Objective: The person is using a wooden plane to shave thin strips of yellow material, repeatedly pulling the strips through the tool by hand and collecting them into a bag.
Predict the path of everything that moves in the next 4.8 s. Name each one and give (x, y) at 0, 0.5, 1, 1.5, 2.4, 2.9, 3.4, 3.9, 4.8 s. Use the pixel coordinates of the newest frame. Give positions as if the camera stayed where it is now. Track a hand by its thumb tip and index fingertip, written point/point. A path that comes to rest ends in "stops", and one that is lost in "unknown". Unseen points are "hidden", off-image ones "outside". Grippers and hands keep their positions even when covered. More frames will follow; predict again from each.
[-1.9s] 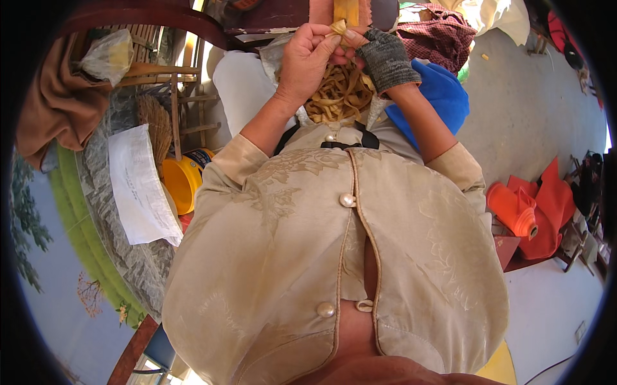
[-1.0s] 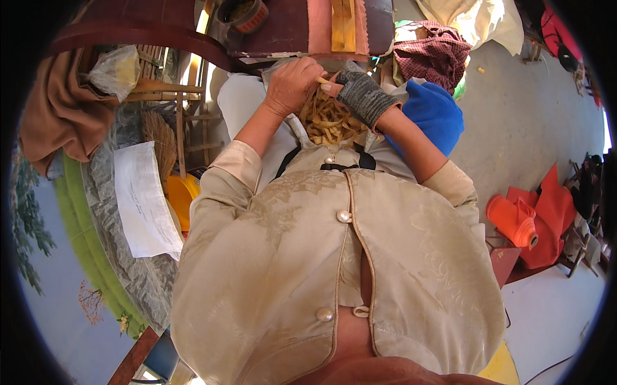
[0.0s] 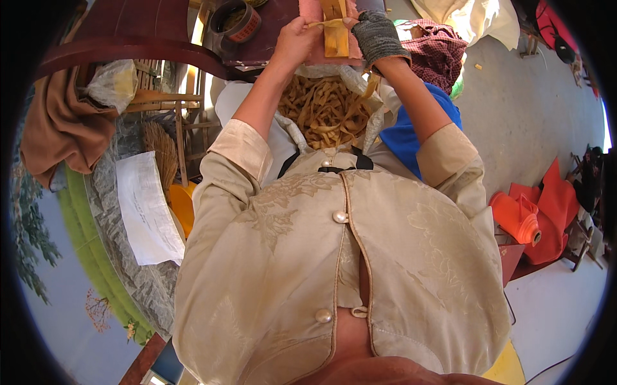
long yellow strip: (335, 22) (308, 58) (326, 70) (317, 66) (339, 61) (335, 75) (313, 71) (334, 30) (308, 77)
left hand: (319, 25)/(320, 26) (335, 72)/(347, 78) (342, 86)/(351, 89) (314, 65)/(324, 60) (318, 60)/(320, 57) (327, 84)/(336, 66) (307, 68)/(308, 58) (317, 32)/(322, 33) (314, 65)/(335, 71)
right hand: (345, 22)/(358, 22) (321, 71)/(321, 59) (325, 67)/(331, 63) (323, 78)/(331, 72) (368, 43)/(359, 56) (331, 70)/(337, 82) (316, 83)/(324, 78) (344, 33)/(350, 36) (317, 87)/(318, 78)

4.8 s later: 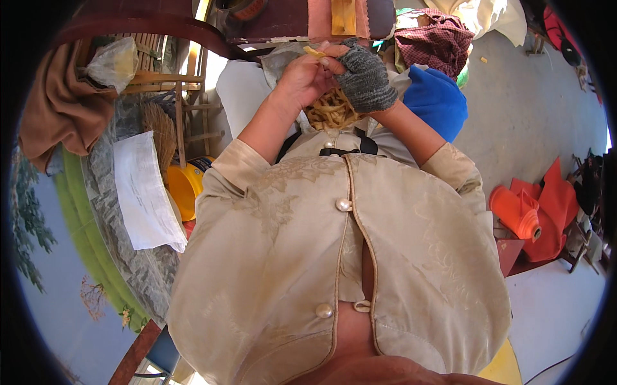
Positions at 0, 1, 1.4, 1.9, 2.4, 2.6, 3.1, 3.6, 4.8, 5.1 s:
long yellow strip: (315, 53) (332, 54) (339, 46) (342, 40) (340, 62) (323, 67) (344, 23) (342, 7) (326, 65) (324, 54)
left hand: (322, 42)/(342, 49) (330, 49)/(342, 50) (336, 43)/(338, 44) (316, 38)/(311, 30) (337, 68)/(337, 60) (331, 62)/(326, 56) (327, 23)/(334, 23) (326, 11)/(325, 13) (316, 53)/(322, 42) (321, 55)/(331, 53)
right hand: (324, 63)/(326, 54) (339, 55)/(343, 47) (342, 41)/(347, 54) (371, 34)/(372, 39) (342, 59)/(350, 57) (327, 67)/(333, 60) (356, 28)/(365, 27) (348, 10)/(360, 11) (331, 54)/(327, 63) (333, 63)/(338, 53)

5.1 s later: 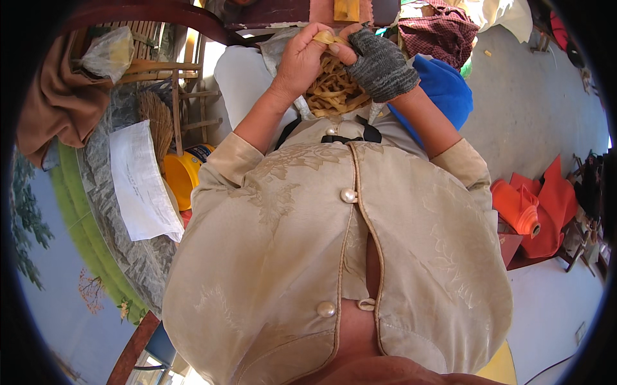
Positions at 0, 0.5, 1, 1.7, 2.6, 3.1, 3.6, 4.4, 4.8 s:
long yellow strip: (327, 38) (334, 37) (365, 41) (340, 47) outside (340, 15) (321, 42) (332, 22) (335, 30)
left hand: (324, 39)/(334, 38) (334, 33)/(335, 30) (356, 38)/(356, 50) (333, 49)/(336, 40) outside (332, 26)/(335, 33) (335, 45)/(350, 46) (330, 10)/outside (325, 29)/(337, 21)
right hand: (336, 47)/(341, 38) (336, 35)/(340, 42) (365, 28)/(366, 26) (338, 49)/(350, 58) outside (348, 23)/(357, 19) (324, 57)/(325, 49) (338, 11)/(332, 18) (340, 36)/(341, 23)

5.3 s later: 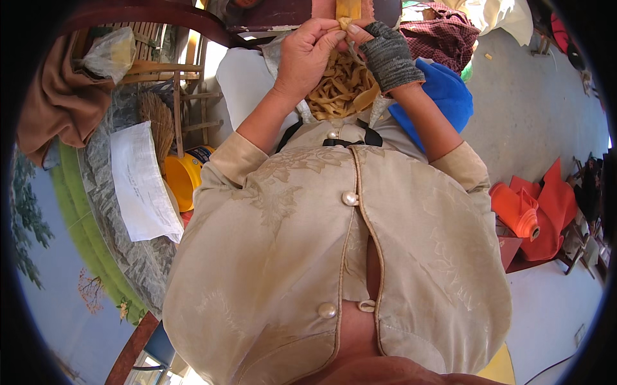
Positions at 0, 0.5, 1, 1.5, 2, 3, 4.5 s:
long yellow strip: (345, 26) (348, 44) (320, 48) (349, 4) (371, 73) (349, 29) (380, 23)
short yellow strip piece: hidden hidden hidden hidden hidden (323, 17) (334, 8)
left hand: (341, 33)/(345, 29) (339, 46)/(346, 27) (311, 41)/(319, 30) (331, 6)/(334, 5) (329, 11)/(330, 16) (326, 25)/(329, 24) (332, 5)/(327, 3)
right hand: (354, 26)/(348, 29) (354, 37)/(358, 38) (324, 60)/(333, 58) (355, 10)/(369, 14) (370, 25)/(371, 18) (347, 30)/(349, 41) (362, 25)/(360, 27)

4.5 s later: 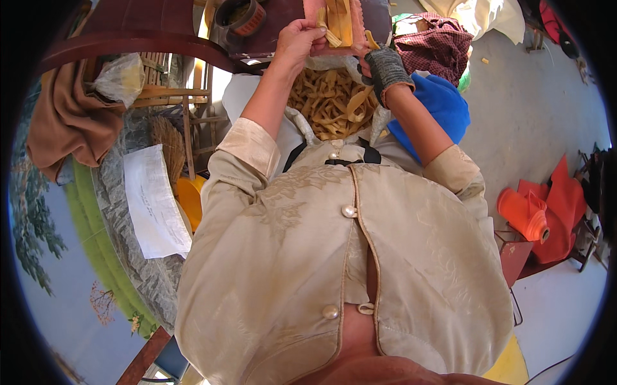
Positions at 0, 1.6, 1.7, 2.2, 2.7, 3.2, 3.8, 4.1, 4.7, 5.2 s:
long yellow strip: (371, 41) (387, 66) (390, 63) (319, 92) (342, 78) (332, 87) (313, 92) (320, 84) (322, 72) (340, 58)
short yellow strip piece: (327, 31) (319, 54) (332, 69) hidden hidden hidden hidden hidden hidden hidden
left hand: (324, 28)/(320, 26) (331, 59)/(330, 61) (335, 71)/(333, 68) (331, 74)/(349, 85) (334, 86)/(347, 101) (339, 98)/(346, 100) (303, 75)/(312, 57) (305, 77)/(321, 61) (317, 65)/(326, 58) (318, 60)/(316, 59)
right hand: (354, 46)/(353, 47) (416, 12)/(413, 17) (414, 11)/(404, 20) (320, 103)/(325, 96) (343, 63)/(339, 52) (324, 75)/(330, 69) (313, 87)/(302, 68) (315, 82)/(317, 71) (327, 79)/(326, 78) (352, 49)/(350, 57)

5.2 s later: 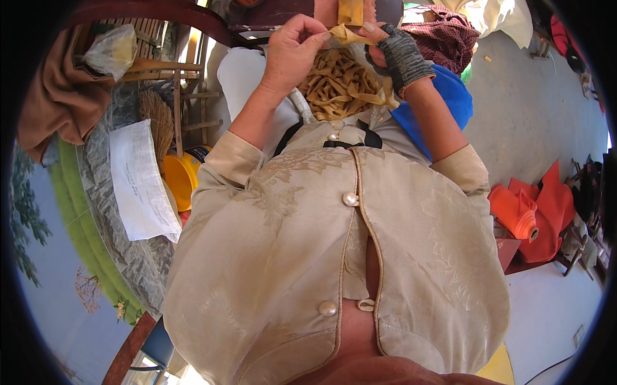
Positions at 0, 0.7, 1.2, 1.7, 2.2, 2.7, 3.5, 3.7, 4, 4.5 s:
long yellow strip: (349, 36) (330, 50) (351, 12) (354, 10) (314, 39) (346, 34) (358, 53) (338, 36) (336, 22) (339, 31)
left hand: (326, 35)/(324, 33) (316, 47)/(326, 36) (334, 9)/(340, 5) (335, 4)/(327, 0) (340, 36)/(356, 42) (336, 32)/(345, 26) outside (341, 6)/outside (332, 11)/(335, 9) (334, 22)/(335, 17)
right hand: (363, 28)/(358, 35) (331, 60)/(339, 53) (360, 18)/(366, 18) (356, 16)/(365, 12) (327, 43)/(328, 33) (347, 32)/(347, 28) outside/(353, 2) (360, 5)/(351, 17) (340, 20)/(343, 20) (345, 29)/(345, 40)

